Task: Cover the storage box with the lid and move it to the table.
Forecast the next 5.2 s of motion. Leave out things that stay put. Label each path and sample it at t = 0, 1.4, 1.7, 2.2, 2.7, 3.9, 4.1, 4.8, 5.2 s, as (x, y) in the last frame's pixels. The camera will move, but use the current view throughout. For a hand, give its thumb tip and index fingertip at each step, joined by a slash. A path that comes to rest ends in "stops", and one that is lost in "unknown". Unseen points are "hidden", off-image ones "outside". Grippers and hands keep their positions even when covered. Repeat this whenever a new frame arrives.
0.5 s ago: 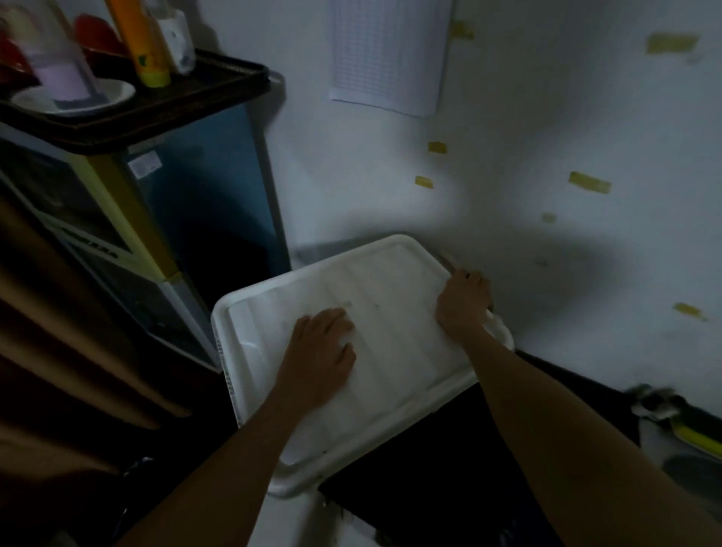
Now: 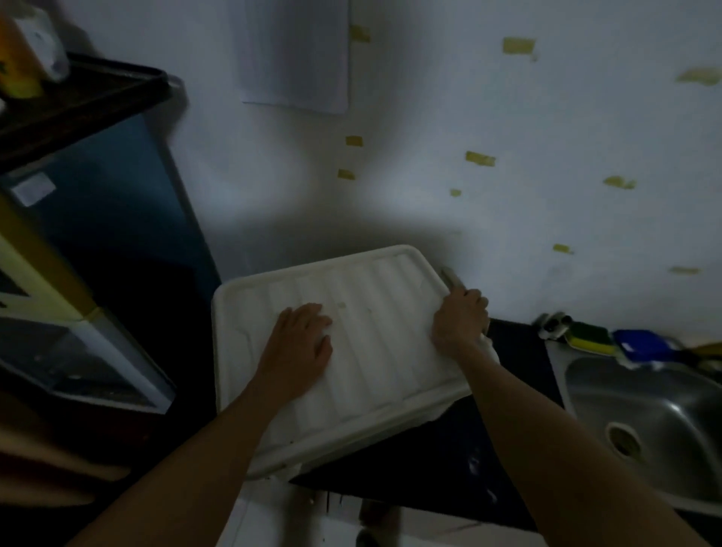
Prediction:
white plastic storage box with ribbed lid: (344, 352) (362, 356) (361, 354) (361, 355) (361, 353) (344, 367) (323, 380) outside outside
left hand: (327, 337)/(329, 318) (308, 327)/(311, 313) (307, 325)/(311, 311) (308, 327)/(310, 315) (303, 321)/(293, 310) (244, 338)/(193, 352) (210, 372)/(151, 398) outside unknown
right hand: (448, 308)/(461, 299) (484, 348)/(488, 344) (483, 335)/(495, 341) (480, 313)/(476, 348) (483, 342)/(488, 337) (430, 298)/(445, 316) (399, 294)/(409, 300) (148, 377)/(194, 368) outside

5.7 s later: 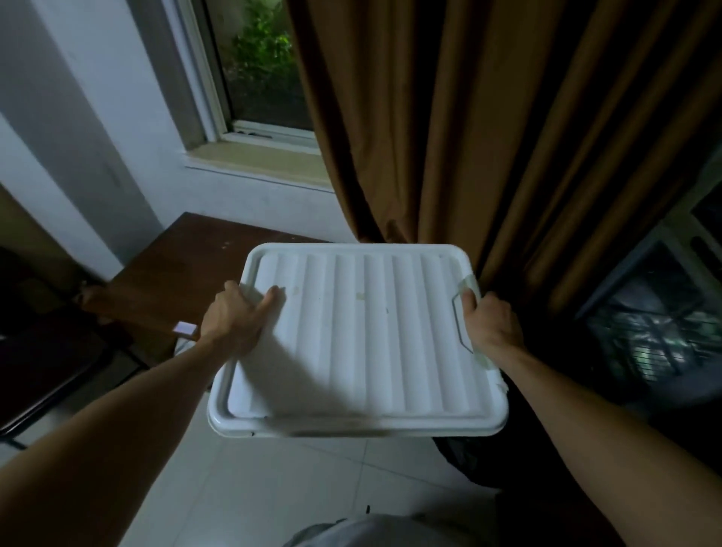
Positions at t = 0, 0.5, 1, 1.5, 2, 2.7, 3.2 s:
white plastic storage box with ribbed lid: (359, 335) (287, 324) (255, 277) (227, 249) (219, 233) stops
left hand: (280, 289)/(243, 300) (200, 296)/(167, 313) (181, 253)/(152, 272) (169, 213)/(147, 230) (180, 194)/(160, 201) (181, 197)/(163, 204) (180, 200)/(164, 203)
right hand: (467, 289)/(482, 310) (374, 270)/(389, 287) (330, 231)/(347, 244) (305, 222)/(319, 239) (293, 223)/(304, 240) (291, 227)/(301, 241) (289, 227)/(297, 241)

